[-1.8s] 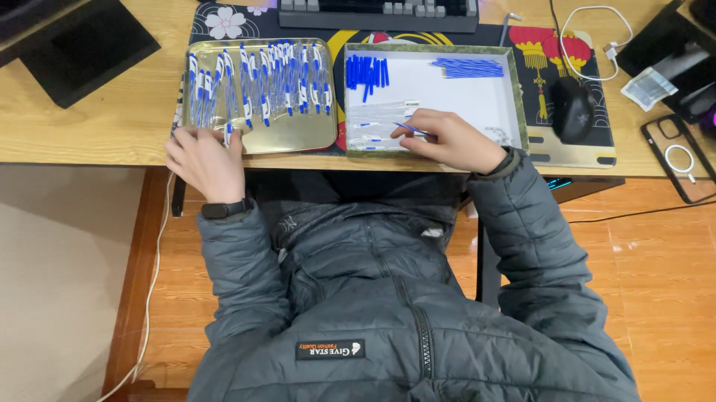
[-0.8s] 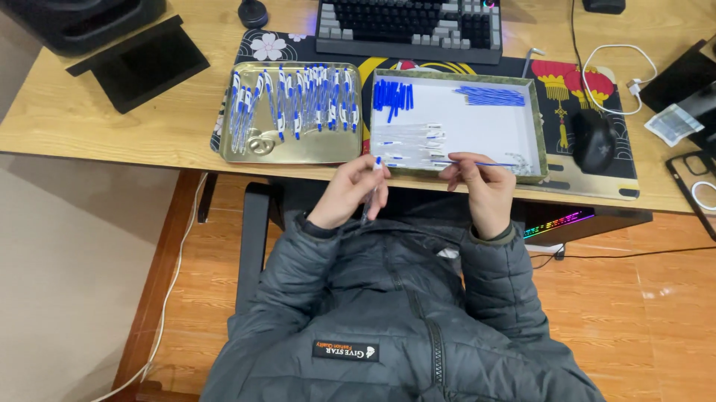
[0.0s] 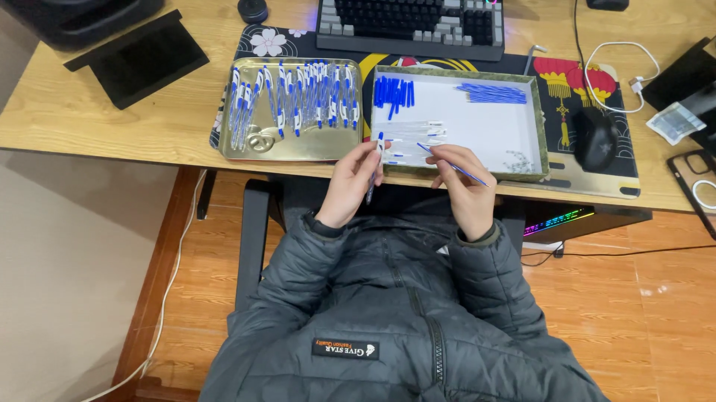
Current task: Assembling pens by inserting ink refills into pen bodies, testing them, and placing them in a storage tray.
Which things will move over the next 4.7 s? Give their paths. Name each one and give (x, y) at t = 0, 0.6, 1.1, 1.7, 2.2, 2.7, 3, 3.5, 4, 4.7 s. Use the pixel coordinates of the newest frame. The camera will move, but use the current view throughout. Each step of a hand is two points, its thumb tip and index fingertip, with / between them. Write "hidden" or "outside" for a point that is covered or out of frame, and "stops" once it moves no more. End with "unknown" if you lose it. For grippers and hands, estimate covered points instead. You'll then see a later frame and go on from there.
blue ink refill: (453, 165) (419, 190) (419, 194) (433, 187) (436, 181) (441, 177) (455, 181) (462, 179) (460, 179) (422, 196)
clear pen barrel with white clip: (375, 168) (389, 162) (388, 161) (398, 173) (400, 178) (402, 186) (402, 185) (408, 187) (397, 174) (397, 167)
blue pen plunger: (381, 136) (369, 142) (369, 142) (384, 152) (389, 161) (418, 176) (415, 169) (411, 157) (406, 146) (382, 140)
left hand: (375, 155)/(384, 143) (380, 157)/(381, 147) (389, 160)/(383, 143) (399, 171)/(398, 157) (405, 179)/(401, 164) (412, 187)/(404, 179) (414, 186)/(407, 178) (416, 190)/(412, 179) (396, 170)/(402, 160) (395, 163)/(398, 153)
right hand: (439, 162)/(434, 151) (399, 182)/(395, 173) (402, 178)/(395, 170) (412, 176)/(406, 171) (417, 176)/(413, 170) (412, 181)/(410, 170) (420, 176)/(418, 169) (426, 175)/(424, 168) (450, 170)/(429, 161) (407, 182)/(402, 170)

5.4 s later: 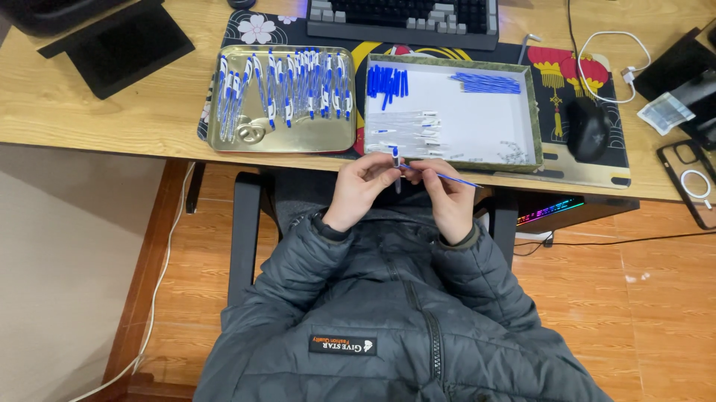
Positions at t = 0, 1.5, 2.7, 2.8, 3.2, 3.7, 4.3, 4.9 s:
blue ink refill: (444, 176) (418, 73) (419, 156) (426, 166) (448, 170) (507, 124) (407, 140) (467, 119)
clear pen barrel with white clip: (397, 170) (410, 179) (388, 161) (390, 165) (405, 153) (477, 96) (398, 129) hidden
blue pen plunger: (395, 151) (404, 71) hidden hidden hidden hidden hidden hidden
blue ink refill: hidden hidden (394, 166) (397, 172) (403, 155) (418, 150) (358, 114) (394, 131)
left hand: (400, 170)/(399, 157) (416, 188)/(418, 177) (365, 146)/(364, 125) (367, 146)/(365, 128) (382, 157)/(387, 144) (403, 174)/(408, 166) (357, 141)/(362, 135) (380, 154)/(383, 149)
right hand: (424, 168)/(411, 165) (403, 75)/(404, 62) (393, 158)/(387, 142) (392, 167)/(387, 151) (405, 163)/(405, 144) (452, 110)/(451, 100) (406, 143)/(405, 137) (414, 118)/(403, 104)

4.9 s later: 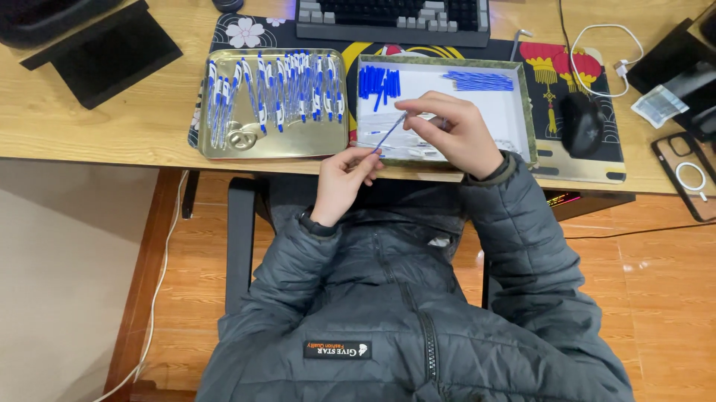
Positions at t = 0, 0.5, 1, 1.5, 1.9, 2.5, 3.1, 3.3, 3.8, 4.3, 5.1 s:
blue ink refill: (463, 118) (510, 100) (445, 133) (457, 79) (466, 82) (480, 88) (443, 124) (442, 134) (436, 140) (443, 165) (417, 188)
blue ink refill: (389, 133) (404, 136) (405, 136) (461, 76) (471, 80) hidden hidden hidden hidden hidden hidden
clear pen barrel with white clip: (279, 99) (279, 99) (279, 99) (279, 99) (279, 99) (279, 99) (275, 99) (273, 102) (307, 162) (364, 166) (382, 164)
blue pen plunger: hidden hidden hidden hidden (281, 128) hidden hidden hidden (274, 123) (372, 150) (366, 139)
left hand: (376, 157)/(379, 151) (383, 162)/(389, 157) (392, 166)/(402, 160) (393, 171)/(406, 172) (394, 170)/(406, 172) (287, 116)/(273, 107) (276, 122)/(263, 118) (274, 123)/(260, 118) (278, 129)/(285, 122) (374, 155)/(380, 156) (375, 155)/(376, 144)
right hand: (409, 121)/(397, 106) (498, 105)/(503, 105) (431, 129)/(418, 121) (457, 82)/(457, 77) (477, 80)/(478, 68) (470, 94)/(471, 86) (441, 127)/(433, 120) (434, 137)/(425, 129) (426, 146)/(408, 146) (420, 158)/(408, 155) (394, 171)/(390, 159)

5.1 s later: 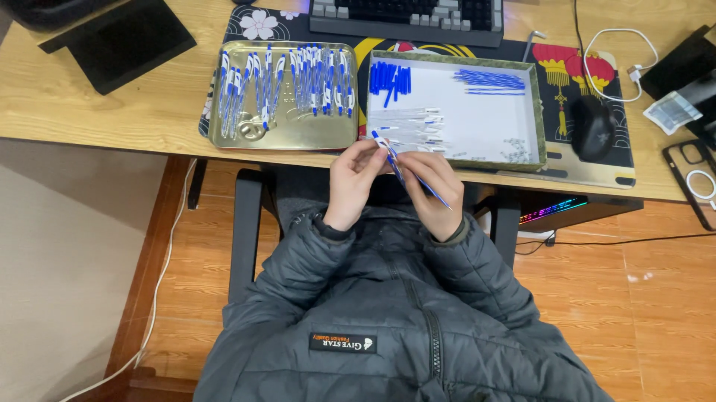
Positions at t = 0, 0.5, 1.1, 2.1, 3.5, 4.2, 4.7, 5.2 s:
blue ink refill: (425, 184) (417, 186) (442, 166) (478, 156) (409, 98) (404, 151) (466, 110) (452, 127)
clear pen barrel with white clip: (390, 160) (386, 151) (398, 171) (401, 170) (378, 164) (385, 135) (441, 72) (445, 92)
blue pen plunger: (375, 135) (368, 134) (387, 151) (428, 155) hidden hidden hidden hidden
blue ink refill: hidden hidden hidden hidden (378, 180) (392, 151) (402, 131) (397, 131)
left hand: (384, 150)/(385, 140) (384, 151)/(378, 135) (402, 171)/(398, 158) (409, 174)/(403, 164) (382, 152)/(383, 133) (363, 140)/(368, 130) (385, 157)/(393, 152) (384, 154)/(391, 151)
right hand: (403, 167)/(399, 154) (398, 169)/(392, 156) (429, 158)/(410, 159) (437, 148)/(434, 143) (393, 100)/(390, 93) (376, 143)/(375, 127) (424, 96)/(428, 93) (412, 116)/(404, 110)

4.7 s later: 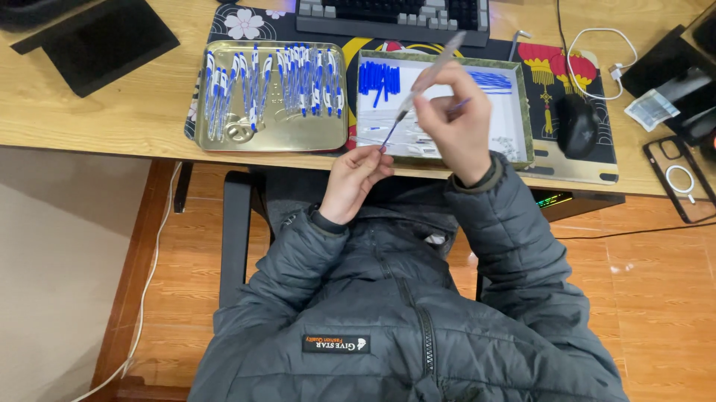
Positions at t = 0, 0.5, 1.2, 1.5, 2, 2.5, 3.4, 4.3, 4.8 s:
blue ink refill: (456, 107) (443, 124) (483, 74) (481, 118) (412, 154) hidden hidden (409, 116) (414, 114)
clear pen barrel with white clip: (433, 69) (434, 89) (476, 48) (488, 133) (392, 137) (465, 64) (468, 71) (395, 121) hidden
blue ink refill: (393, 130) (388, 129) (391, 121) (390, 121) (381, 141) (472, 79) hidden hidden hidden
left hand: (376, 155)/(383, 151) (375, 153)/(382, 149) (375, 152)/(382, 150) (376, 151)/(384, 147) (380, 158)/(391, 151) (378, 152)/(394, 158) (379, 151)/(394, 159) (365, 145)/(379, 152) (313, 120)/(325, 119)
right hand: (414, 94)/(418, 90) (403, 114)/(395, 108) (468, 82)/(473, 85) (478, 136)/(483, 136) (382, 150)/(379, 147) (476, 75)/(483, 72) (475, 85)/(490, 93) (409, 124)/(407, 112) (405, 120)/(407, 116)

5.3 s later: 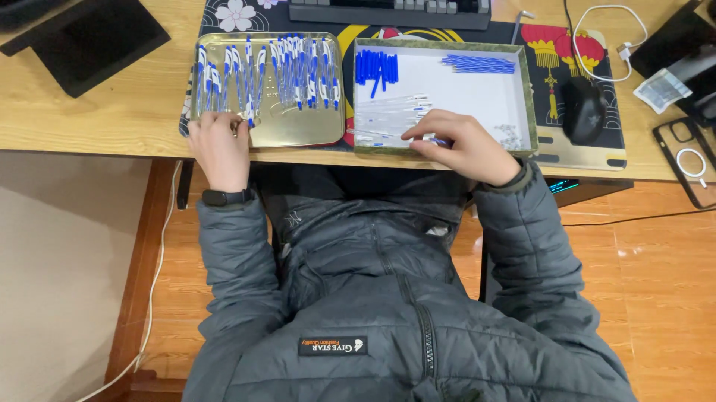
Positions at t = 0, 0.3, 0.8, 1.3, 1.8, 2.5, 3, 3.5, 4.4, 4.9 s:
blue ink refill: (434, 141) (429, 155) (427, 171) (453, 164) (419, 156) (417, 178) (417, 174) (411, 180) (426, 164) (429, 164)
blue and white click pen: (215, 96) (215, 100) (271, 114) (388, 148) (380, 168) (369, 145) (359, 145) (373, 157) (376, 162) (380, 175)
left hand: (243, 126)/(237, 123) (227, 129)/(222, 118) (262, 118)/(244, 94) (340, 144)/(340, 134) (380, 172)/(389, 164) (368, 148)/(370, 138) (361, 142)/(372, 134) (376, 153)/(375, 136) (385, 168)/(376, 149) (395, 173)/(381, 168)
right hand: (410, 146)/(402, 137) (409, 160)/(398, 153) (398, 171)/(386, 162) (415, 153)/(404, 138) (393, 167)/(384, 145) (393, 167)/(387, 155) (394, 164)/(388, 156) (385, 164)/(381, 156) (396, 161)/(390, 157) (400, 163)/(391, 155)

